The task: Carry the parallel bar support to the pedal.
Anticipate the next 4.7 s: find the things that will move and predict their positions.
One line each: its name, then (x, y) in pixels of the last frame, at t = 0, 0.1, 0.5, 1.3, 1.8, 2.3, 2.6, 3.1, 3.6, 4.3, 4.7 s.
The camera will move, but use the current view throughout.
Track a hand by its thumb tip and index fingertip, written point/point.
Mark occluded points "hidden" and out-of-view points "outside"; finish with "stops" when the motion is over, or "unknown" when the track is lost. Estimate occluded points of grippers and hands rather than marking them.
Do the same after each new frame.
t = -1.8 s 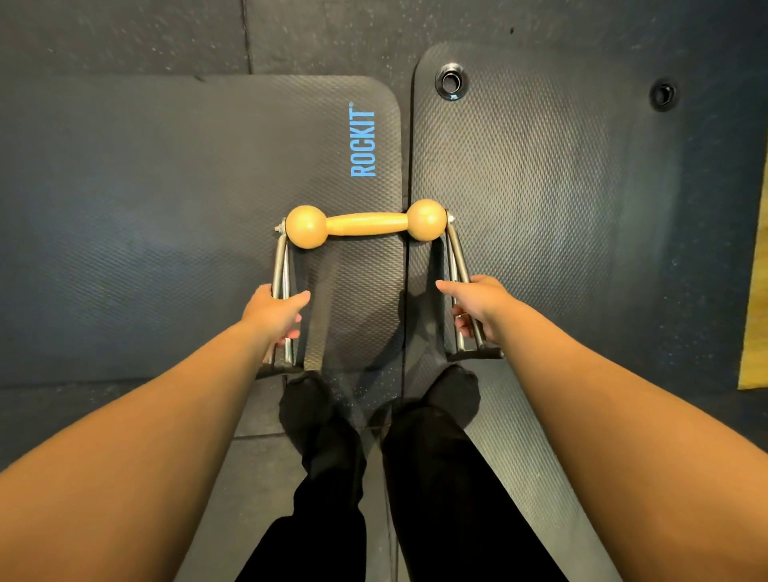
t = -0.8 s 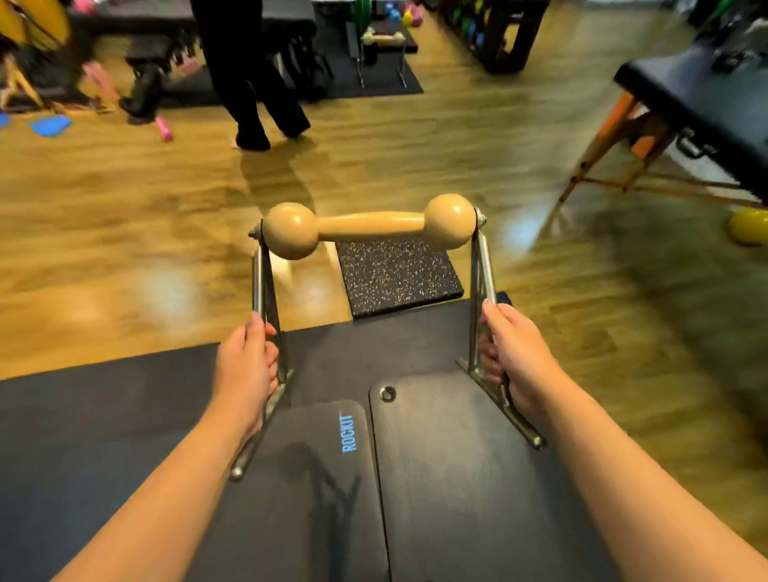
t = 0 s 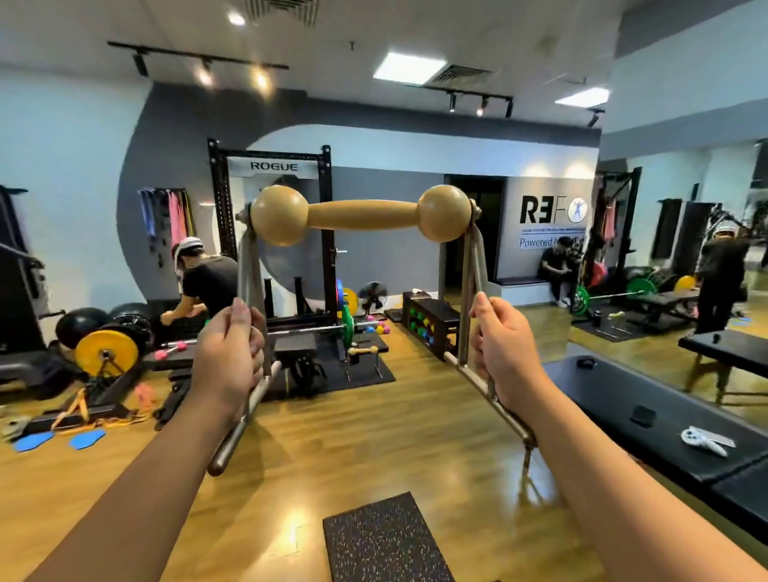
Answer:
parallel bar support with wooden handle and metal legs: (362, 215) (374, 201) (410, 202) (345, 210) (295, 217) (211, 222) (144, 223) (41, 223) outside outside outside
left hand: (240, 301)/(261, 322) (253, 285)/(271, 309) (327, 270)/(335, 297) (299, 246)/(303, 262) (257, 249)/(264, 261) (190, 254)/(197, 264) (121, 254)/(129, 266) (17, 255)/(32, 266) outside outside outside
right hand: (481, 295)/(475, 318) (488, 282)/(482, 306) (495, 264)/(490, 289) (394, 246)/(394, 263) (334, 242)/(337, 256) (253, 246)/(255, 258) (189, 246)/(192, 259) (96, 245)/(99, 258) (17, 242)/(21, 253) outside outside

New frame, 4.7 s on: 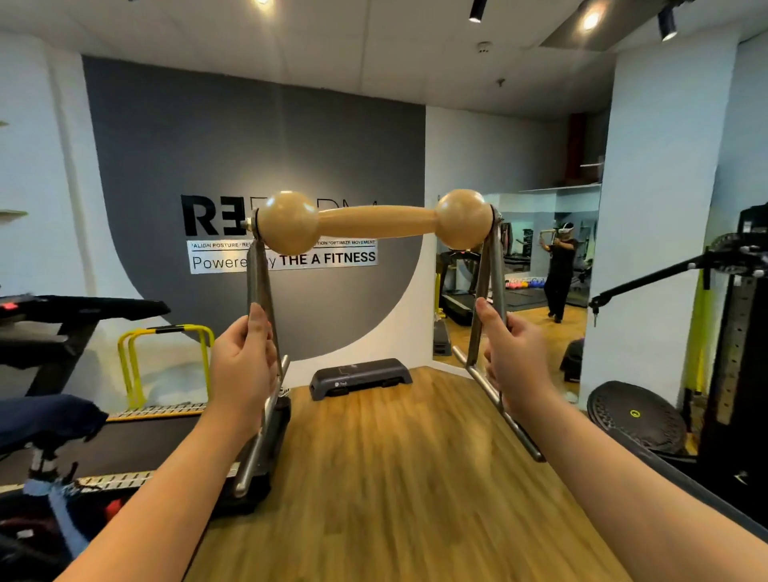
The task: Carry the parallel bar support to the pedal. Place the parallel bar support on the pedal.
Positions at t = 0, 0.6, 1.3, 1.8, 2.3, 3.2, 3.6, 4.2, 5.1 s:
parallel bar support with wooden handle and metal legs: (376, 221) (389, 231) (386, 230) (372, 237) (362, 236) (351, 251) (347, 260) (346, 283) (342, 337)
left hand: (258, 306)/(269, 341) (337, 268)/(340, 288) (356, 254)/(359, 265) (346, 255)/(350, 264) (340, 253)/(343, 259) (336, 263)/(336, 270) (333, 271)/(332, 278) (332, 298)/(334, 301) (328, 350)/(330, 353)
right hand: (482, 301)/(476, 330) (439, 271)/(435, 283) (417, 252)/(417, 263) (396, 256)/(395, 262) (383, 253)/(384, 259) (367, 264)/(370, 269) (362, 272)/(362, 276) (360, 297)/(361, 301) (356, 351)/(356, 352)

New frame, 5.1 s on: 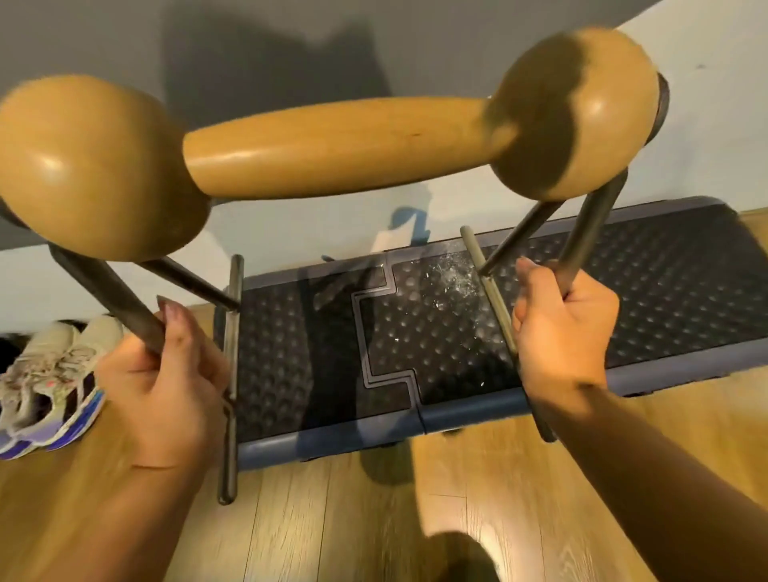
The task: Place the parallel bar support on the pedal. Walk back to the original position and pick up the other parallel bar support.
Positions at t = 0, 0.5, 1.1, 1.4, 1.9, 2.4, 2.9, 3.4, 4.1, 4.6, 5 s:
parallel bar support with wooden handle and metal legs: (342, 146) (345, 229) (349, 260) (352, 258) (344, 252) (344, 252) hidden hidden hidden hidden hidden
left hand: (174, 294)/(207, 343) (228, 311)/(244, 345) (246, 331)/(259, 359) (251, 326)/(259, 367) (255, 360)/(237, 350) unknown
right hand: (521, 263)/(531, 305) (486, 273)/(487, 306) (482, 287)/(480, 323) (483, 289)/(474, 327) (455, 371)/(459, 371) unknown

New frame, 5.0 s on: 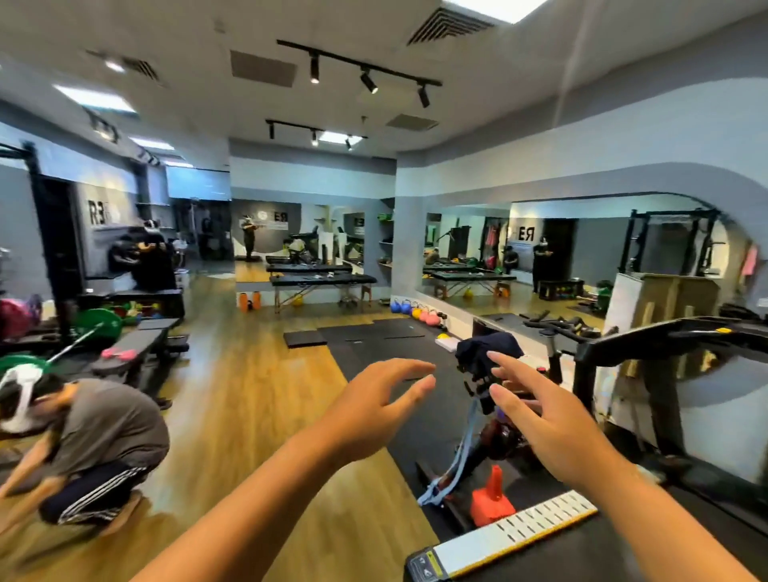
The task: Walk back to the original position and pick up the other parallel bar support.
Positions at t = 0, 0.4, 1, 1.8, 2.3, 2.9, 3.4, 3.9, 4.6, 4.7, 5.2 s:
left hand: (424, 376)/(429, 363) (316, 352)/(321, 344) (303, 303)/(299, 300) (275, 272)/(278, 269) (290, 260)/(291, 258) (288, 252)/(289, 250) (297, 249)/(299, 248) (300, 238)/(300, 237) (292, 236)/(292, 235) (291, 238)/(292, 237) (281, 239)/(279, 239)
right hand: (486, 385)/(478, 347) (361, 346)/(357, 324) (332, 304)/(327, 289) (302, 271)/(303, 263) (310, 261)/(310, 254) (302, 252)/(302, 248) (309, 249)/(310, 246) (310, 239)/(309, 236) (302, 237)/(303, 235) (301, 238)/(301, 236) (287, 239)/(286, 237)

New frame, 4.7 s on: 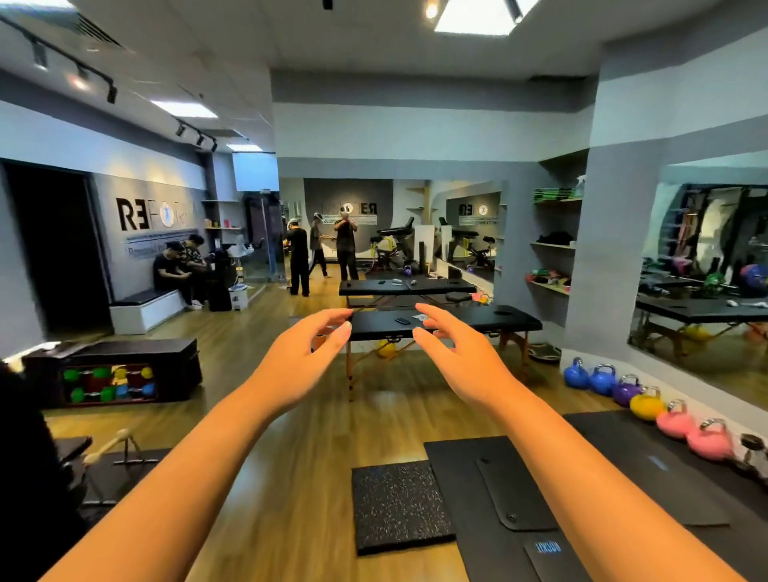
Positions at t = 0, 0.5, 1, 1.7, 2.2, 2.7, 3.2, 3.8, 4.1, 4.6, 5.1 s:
parallel bar support with wooden handle and metal legs: (109, 445) (109, 445) (109, 445) (109, 445) (109, 445) (109, 445) (109, 445) (109, 445) (109, 445) (109, 445) (103, 467)
left hand: (346, 324)/(351, 309) (315, 293)/(311, 287) (275, 274)/(272, 270) (228, 270)/(223, 267) (189, 271)/(182, 268) (165, 285)/(157, 282) (133, 306)/(122, 308) (99, 362)/(89, 364) (104, 395)/(91, 400) (110, 463)/(82, 480) (102, 489)/(95, 494)
right hand: (416, 327)/(416, 301) (346, 286)/(342, 275) (309, 269)/(307, 261) (245, 266)/(239, 261) (203, 272)/(198, 267) (174, 284)/(168, 280) (140, 306)/(129, 308) (116, 349)/(109, 352) (118, 382)/(111, 384) (132, 434)/(134, 430) (131, 457)/(129, 456)

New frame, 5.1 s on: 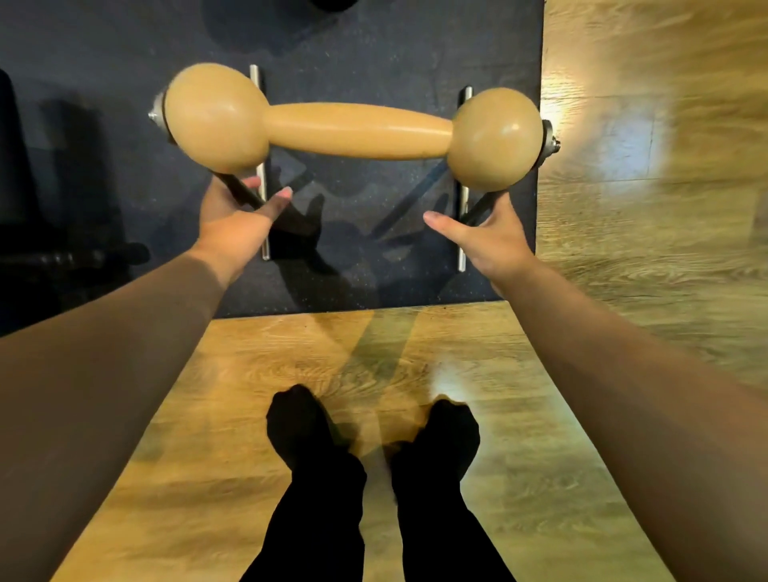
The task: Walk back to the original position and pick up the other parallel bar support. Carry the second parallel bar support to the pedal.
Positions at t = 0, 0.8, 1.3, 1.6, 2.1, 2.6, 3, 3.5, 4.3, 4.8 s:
parallel bar support with wooden handle and metal legs: (358, 130) outside outside hidden hidden hidden hidden hidden hidden hidden
left hand: (286, 191)/(263, 177) (221, 127)/(237, 180) outside/(32, 113) unknown
right hand: (427, 217)/(463, 180) (497, 155)/(500, 160) (627, 65)/(672, 66) unknown

